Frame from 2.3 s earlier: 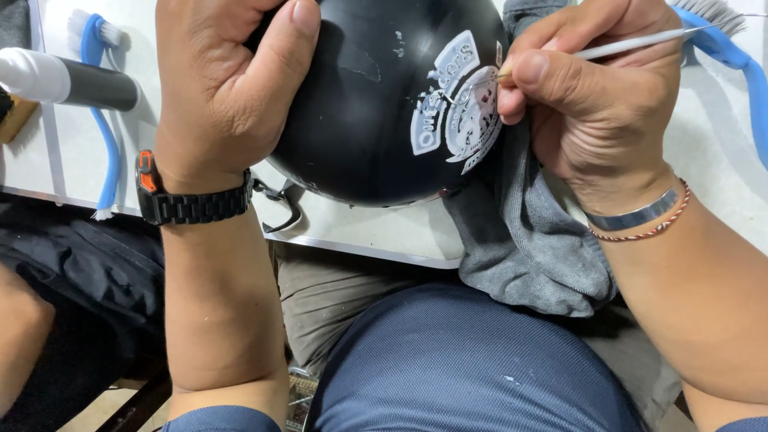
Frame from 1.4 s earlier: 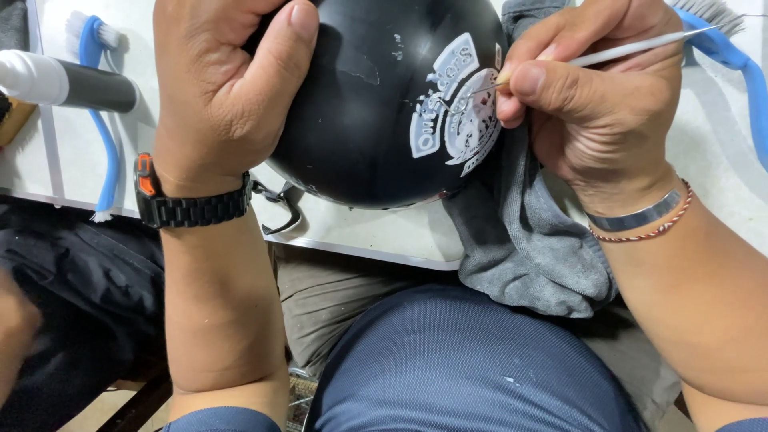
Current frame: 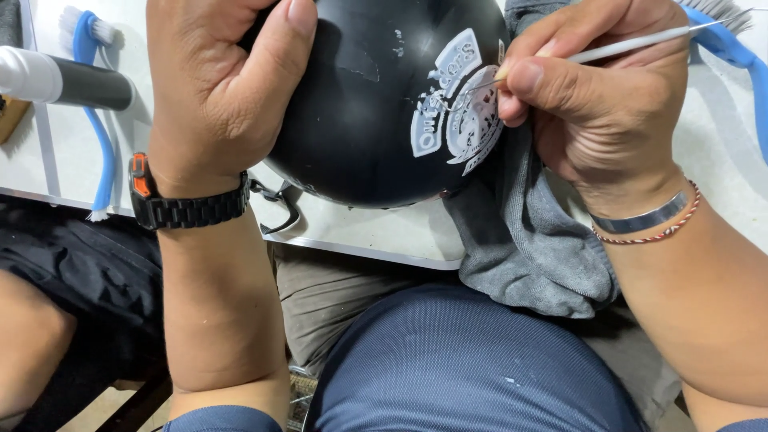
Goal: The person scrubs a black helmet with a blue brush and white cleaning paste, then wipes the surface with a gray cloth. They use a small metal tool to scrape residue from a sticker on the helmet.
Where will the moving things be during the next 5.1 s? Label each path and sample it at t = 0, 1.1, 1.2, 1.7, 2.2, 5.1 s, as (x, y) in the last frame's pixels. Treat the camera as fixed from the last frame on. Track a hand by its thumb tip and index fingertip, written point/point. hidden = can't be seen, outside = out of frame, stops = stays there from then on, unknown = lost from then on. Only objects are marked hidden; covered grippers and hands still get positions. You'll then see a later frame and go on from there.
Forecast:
white-handled metal pick tool: (587, 56) (586, 62) (585, 61) (586, 60) (589, 61) (575, 79)
right hand: (514, 65)/(552, 62) (514, 71)/(551, 65) (514, 70)/(551, 65) (512, 67)/(551, 64) (512, 75)/(554, 69) (496, 100)/(540, 88)

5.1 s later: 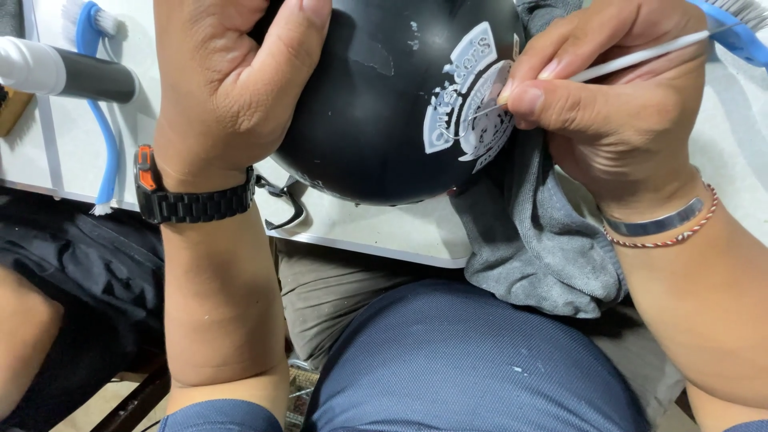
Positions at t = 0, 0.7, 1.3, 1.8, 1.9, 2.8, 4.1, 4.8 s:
white-handled metal pick tool: (592, 73) (593, 77) (625, 32) outside outside (639, 74) (626, 68) (629, 69)
left hand: outside/(253, 50) outside/(257, 53) outside/(255, 47) outside/(296, 24) outside outside outside outside
right hand: (509, 94)/(555, 82) (515, 94)/(561, 78) (552, 29)/(580, 41) outside/(591, 7) outside (579, 78)/(559, 79) (575, 70)/(557, 75) (573, 70)/(556, 73)

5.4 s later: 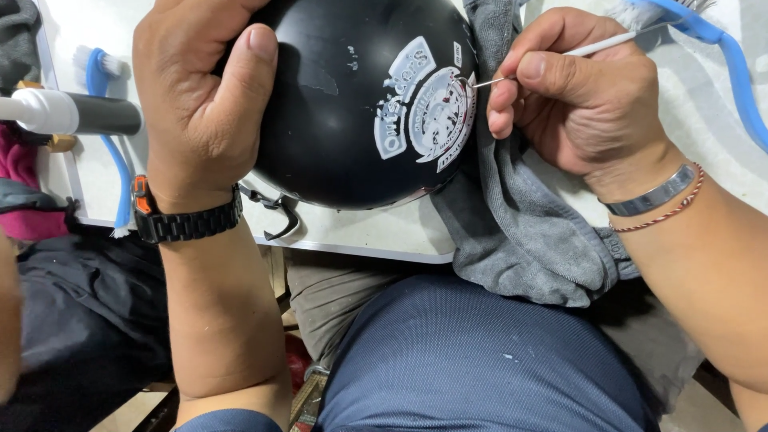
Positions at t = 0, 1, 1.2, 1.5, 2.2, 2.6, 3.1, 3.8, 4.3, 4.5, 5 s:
left hand: (257, 23)/(283, 26) (254, 23)/(213, 80) (254, 20)/(218, 81) (256, 21)/(215, 82) (256, 23)/(212, 79) (255, 24)/(223, 73) (254, 23)/(212, 79) (254, 21)/(208, 80) stops

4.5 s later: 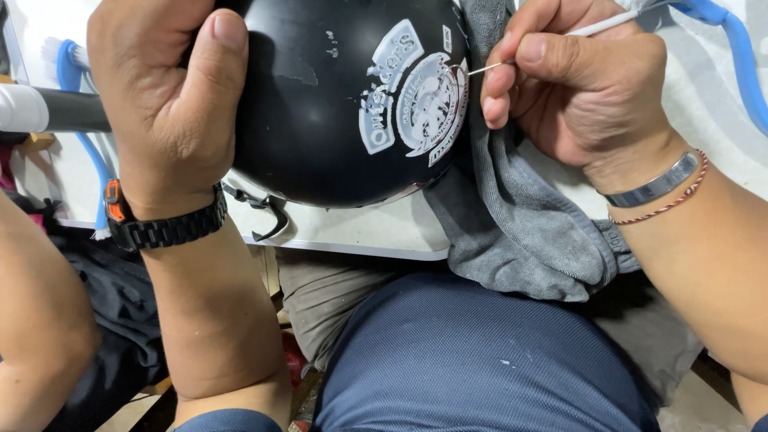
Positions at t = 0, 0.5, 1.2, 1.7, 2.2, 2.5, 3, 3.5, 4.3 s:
white-handled metal pick tool: (577, 35) (578, 33) (576, 38) (574, 38) (576, 37) (574, 37) (577, 34) (574, 37) (588, 16)
left hand: (221, 6)/(177, 76) (219, 7)/(181, 77) (218, 8)/(176, 80) (217, 12)/(180, 79) (215, 14)/(184, 77) (217, 13)/(183, 75) (217, 17)/(179, 74) (214, 18)/(232, 30) (222, 19)/(173, 75)
right hand: (523, 48)/(505, 48) (521, 45)/(505, 47) (517, 53)/(505, 52) (517, 55)/(500, 55) (524, 51)/(507, 53) (516, 52)/(501, 54) (523, 60)/(510, 60) (524, 65)/(507, 63) (562, 11)/(527, 28)

